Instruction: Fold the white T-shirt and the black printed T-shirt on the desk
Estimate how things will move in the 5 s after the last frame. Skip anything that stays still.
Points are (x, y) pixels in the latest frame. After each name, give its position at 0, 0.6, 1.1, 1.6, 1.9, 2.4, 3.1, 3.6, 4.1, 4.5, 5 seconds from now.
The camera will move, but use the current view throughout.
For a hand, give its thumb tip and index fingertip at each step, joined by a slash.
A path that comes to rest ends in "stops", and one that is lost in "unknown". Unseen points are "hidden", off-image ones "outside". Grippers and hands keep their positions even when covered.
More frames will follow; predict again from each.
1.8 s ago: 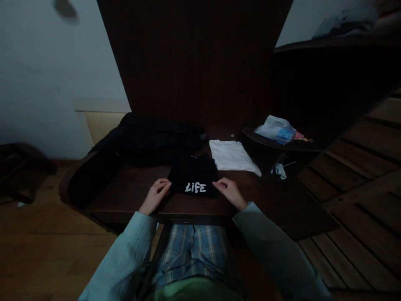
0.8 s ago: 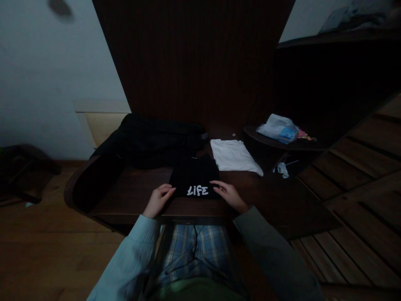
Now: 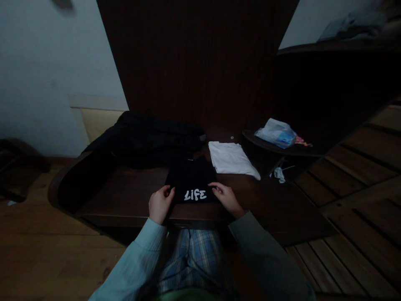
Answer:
left hand: (174, 188)/(172, 189) (173, 187)/(171, 173) (180, 163)/(175, 158) (176, 164)/(174, 160) (165, 191)/(170, 184) (173, 185)/(175, 183) (174, 192)/(177, 188) (173, 189)/(175, 190) (174, 197)/(181, 192) (175, 199)/(179, 195) (173, 200)/(177, 193)
right hand: (213, 189)/(208, 186) (206, 166)/(203, 163) (205, 161)/(203, 163) (207, 166)/(209, 161) (202, 166)/(208, 161) (201, 168)/(208, 159) (203, 166)/(209, 157) (202, 167)/(208, 158) (202, 165)/(209, 155) (200, 166)/(202, 158) (200, 167)/(202, 153)

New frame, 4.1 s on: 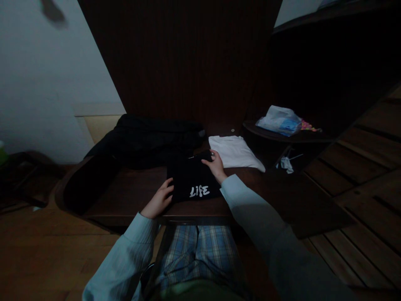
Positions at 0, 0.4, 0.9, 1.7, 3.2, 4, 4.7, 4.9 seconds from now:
black printed T-shirt: (193, 178) (194, 179) (193, 177) (194, 178) (190, 175) (189, 183) (197, 185) (191, 179)
left hand: (174, 195)/(181, 190) (176, 197)/(180, 193) (174, 197)/(178, 191) (174, 191)/(179, 189) (184, 173)/(185, 162) (174, 198)/(175, 196) (196, 228)/(202, 224) (190, 221)/(195, 214)
right hand: (202, 161)/(209, 150) (200, 162)/(202, 154) (200, 163)/(200, 149) (201, 167)/(199, 160) (195, 177)/(185, 177) (197, 159)/(196, 157) (204, 130)/(203, 129) (197, 131)/(197, 128)

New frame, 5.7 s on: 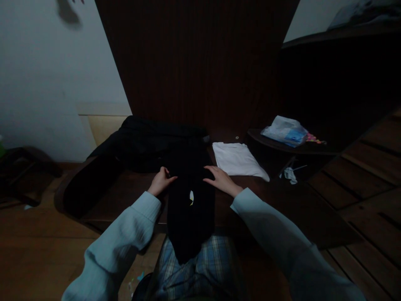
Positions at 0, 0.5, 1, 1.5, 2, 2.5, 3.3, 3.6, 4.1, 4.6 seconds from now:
black printed T-shirt: (191, 199) (191, 198) (190, 198) (191, 199) (190, 198) (191, 198) (196, 206) (197, 208) (197, 207) (198, 224)
left hand: (176, 177)/(168, 174) (173, 175)/(175, 164) (183, 174)/(185, 173) (172, 174)/(177, 167) (169, 173)/(170, 169) (156, 232)/(174, 214) (174, 249)/(187, 231) (175, 252)/(187, 234) (176, 251)/(187, 234) (173, 261)/(180, 259)
right hand: (205, 178)/(203, 169) (209, 175)/(205, 170) (202, 169)/(200, 170) (209, 177)/(204, 173) (213, 175)/(209, 175) (212, 245)/(205, 220) (223, 238)/(220, 237) (224, 258)/(218, 253) (239, 244)/(223, 233) (245, 269)/(227, 257)

